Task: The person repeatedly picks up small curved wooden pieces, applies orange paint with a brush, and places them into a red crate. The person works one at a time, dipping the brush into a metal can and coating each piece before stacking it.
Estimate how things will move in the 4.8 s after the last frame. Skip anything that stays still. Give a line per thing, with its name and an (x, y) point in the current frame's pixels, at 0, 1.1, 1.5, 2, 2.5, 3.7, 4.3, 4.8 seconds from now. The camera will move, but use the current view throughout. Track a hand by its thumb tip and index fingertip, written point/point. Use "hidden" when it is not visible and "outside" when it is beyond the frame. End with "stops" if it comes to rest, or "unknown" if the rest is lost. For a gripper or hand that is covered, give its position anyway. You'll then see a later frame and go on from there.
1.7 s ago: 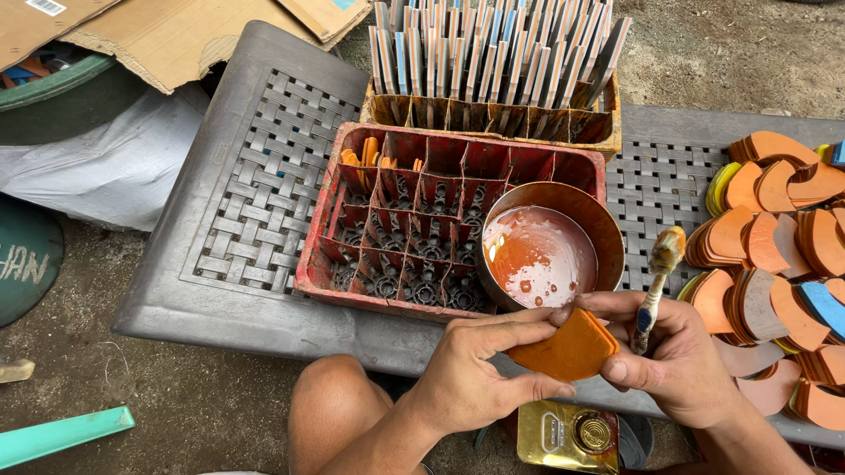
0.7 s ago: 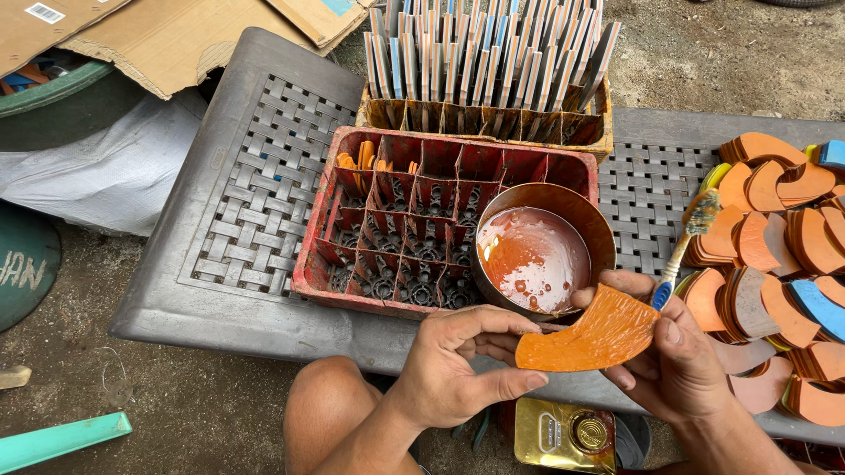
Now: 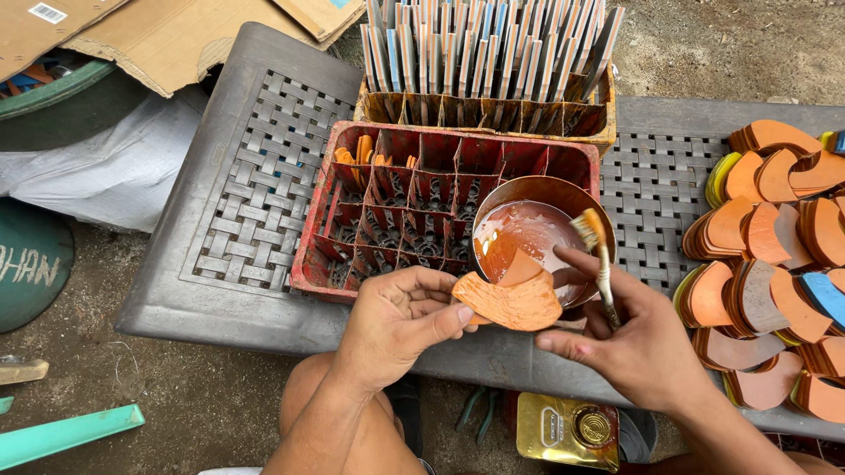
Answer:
toothbrush with white and blue handle: (603, 270) (575, 350) (573, 355) (658, 293) (725, 297) (758, 326) (745, 327) (740, 325)
bunch of curved orange pieces: (511, 297) (538, 373) (536, 377) (441, 280) (398, 140) hidden hidden hidden
left hand: (462, 311)/(466, 288) (504, 384)/(512, 340) (506, 389)/(513, 338) (414, 304)/(417, 258) (385, 140)/(386, 115) (394, 166)/(395, 154) (387, 152)/(384, 149) (387, 143)/(396, 142)
right hand: (546, 343)/(556, 259) (560, 408)/(543, 353) (559, 416)/(542, 372) (596, 359)/(592, 289) (660, 339)/(661, 294) (689, 362)/(687, 326) (683, 362)/(689, 329) (680, 363)/(687, 327)

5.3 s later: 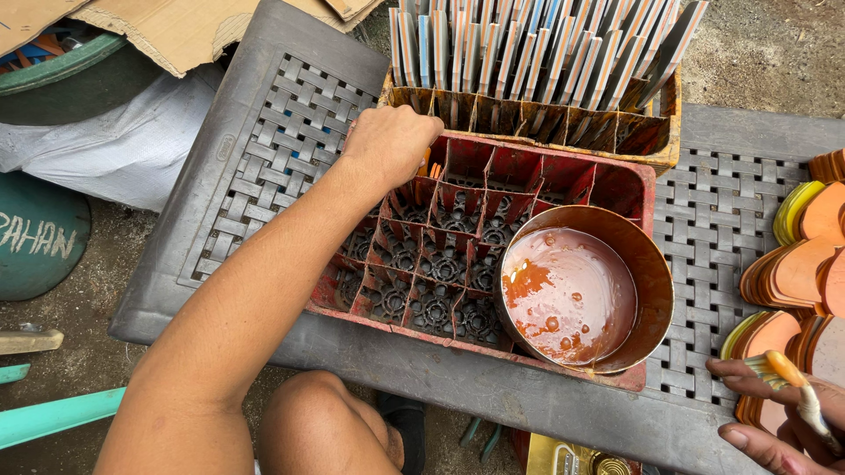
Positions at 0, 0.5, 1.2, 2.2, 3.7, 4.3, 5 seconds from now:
toothbrush with white and blue handle: (805, 398) (797, 400) (790, 397) (783, 398) (789, 396) outside (762, 379)
left hand: (411, 143)/(424, 134) (402, 152)/(406, 144) (407, 150)/(409, 149) (405, 154)/(406, 156) (392, 182)/(409, 147) (532, 394)/(533, 368) outside/(600, 465)
right hand: (727, 428)/(736, 387) (730, 432)/(734, 387) (731, 431)/(731, 385) (728, 433)/(728, 391) (728, 432)/(725, 385) (814, 336)/outside (769, 426)/(793, 390)

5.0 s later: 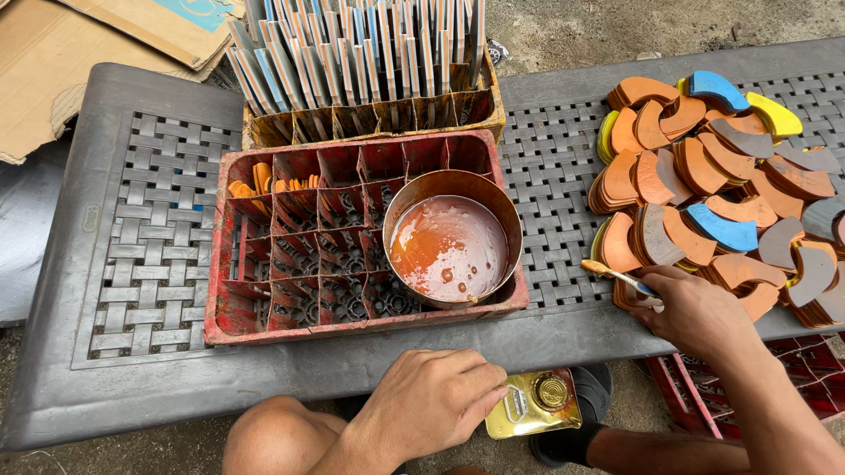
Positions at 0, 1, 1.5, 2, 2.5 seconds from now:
toothbrush with white and blue handle: (623, 278) (679, 267) (545, 294) (597, 266) (448, 231)
bunch of curved orange pieces: (629, 294) (542, 340) (487, 320) (515, 315) (345, 239)
left hand: (502, 397)/(496, 384) (517, 371)/(514, 366) (493, 348)/(482, 333) (514, 374)/(501, 339) (370, 285)/(362, 267)
right hand: (637, 313)/(646, 279) (588, 297)/(600, 291) (513, 340)/(515, 291) (532, 321)/(530, 269) (496, 245)/(472, 222)

